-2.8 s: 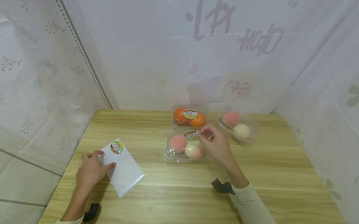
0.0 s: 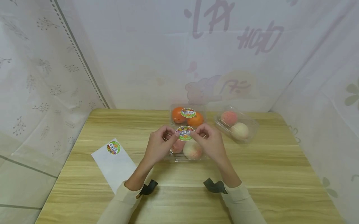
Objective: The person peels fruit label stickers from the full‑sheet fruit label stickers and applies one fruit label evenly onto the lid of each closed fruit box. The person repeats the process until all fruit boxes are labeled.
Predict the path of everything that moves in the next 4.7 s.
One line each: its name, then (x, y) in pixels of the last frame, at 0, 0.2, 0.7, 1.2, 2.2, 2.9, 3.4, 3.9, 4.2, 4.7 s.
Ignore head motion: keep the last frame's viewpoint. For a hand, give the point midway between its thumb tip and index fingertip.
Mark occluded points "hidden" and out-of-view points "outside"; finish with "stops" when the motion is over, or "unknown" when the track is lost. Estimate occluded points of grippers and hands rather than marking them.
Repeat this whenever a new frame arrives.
oval fruit label sticker: (185, 133) (185, 133) (185, 136) (185, 138) (186, 140) stops
left hand: (183, 135) (183, 135) (183, 138) (183, 140) (184, 143) stops
right hand: (200, 134) (199, 135) (199, 137) (198, 139) (198, 141) (195, 140) (194, 140) (194, 141) (195, 141) (198, 142)

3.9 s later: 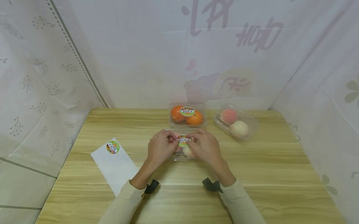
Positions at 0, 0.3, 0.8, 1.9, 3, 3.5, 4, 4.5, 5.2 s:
oval fruit label sticker: (183, 141) (183, 141) (183, 140) (184, 140) (183, 140) (177, 140) (168, 141) (157, 141) (147, 138)
clear plastic box of peaches: (183, 146) (183, 146) (183, 146) (183, 146) (183, 145) (177, 145) (170, 145) (158, 146) (148, 142)
left hand: (182, 142) (181, 142) (181, 141) (173, 142) (172, 150) (166, 150) (157, 149) (146, 150) (137, 148)
right hand: (193, 140) (194, 140) (197, 141) (207, 142) (208, 150) (203, 149) (192, 150) (181, 149) (171, 145)

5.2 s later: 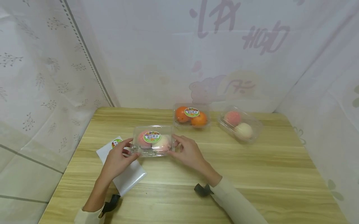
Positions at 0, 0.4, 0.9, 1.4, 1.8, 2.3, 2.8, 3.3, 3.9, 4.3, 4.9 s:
oval fruit label sticker: (152, 137) (151, 133) (150, 128) (150, 122) (148, 119) stops
clear plastic box of peaches: (153, 141) (152, 138) (151, 132) (150, 127) (149, 124) stops
left hand: (142, 147) (141, 144) (141, 139) (141, 134) (140, 130) (140, 127) (139, 128) (140, 130) (171, 131) (188, 133) (210, 129)
right hand: (175, 145) (174, 141) (174, 136) (175, 131) (174, 129) (174, 130) (177, 131) (189, 137) (210, 139) (224, 136) (242, 132)

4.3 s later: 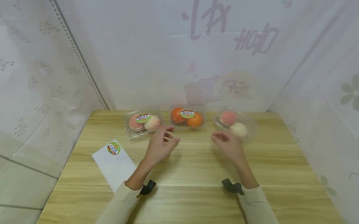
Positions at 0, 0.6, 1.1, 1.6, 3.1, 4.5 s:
clear plastic box of peaches: (234, 124) (234, 124) (234, 124) (234, 124) (236, 131) (233, 139)
left hand: (183, 134) (205, 129) (214, 129) (218, 127) (223, 130) (225, 138)
right hand: (219, 136) (237, 132) (250, 130) (255, 131) (261, 137) (258, 144)

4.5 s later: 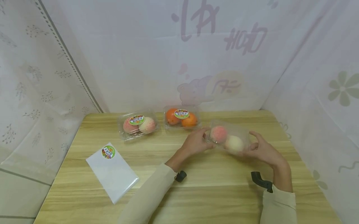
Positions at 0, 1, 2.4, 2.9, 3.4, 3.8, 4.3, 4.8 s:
clear plastic box of peaches: (228, 138) (224, 144) (216, 148) (211, 148) (205, 148) (197, 148) (190, 148) (184, 148)
left hand: (220, 137) (215, 143) (207, 148) (202, 148) (195, 149) (189, 150) (181, 150) (176, 151)
right hand: (252, 142) (249, 146) (240, 148) (235, 148) (227, 147) (221, 146) (214, 147) (208, 147)

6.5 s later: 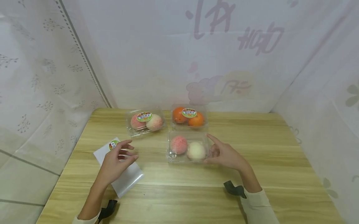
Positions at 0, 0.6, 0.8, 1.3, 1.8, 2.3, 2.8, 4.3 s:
white sticker sheet: (124, 174) (124, 174) (124, 174) (121, 167) (120, 167) (119, 167) (121, 167) (160, 151)
left hand: (141, 149) (117, 156) (113, 158) (111, 160) (111, 161) (112, 159) (116, 154) (155, 145)

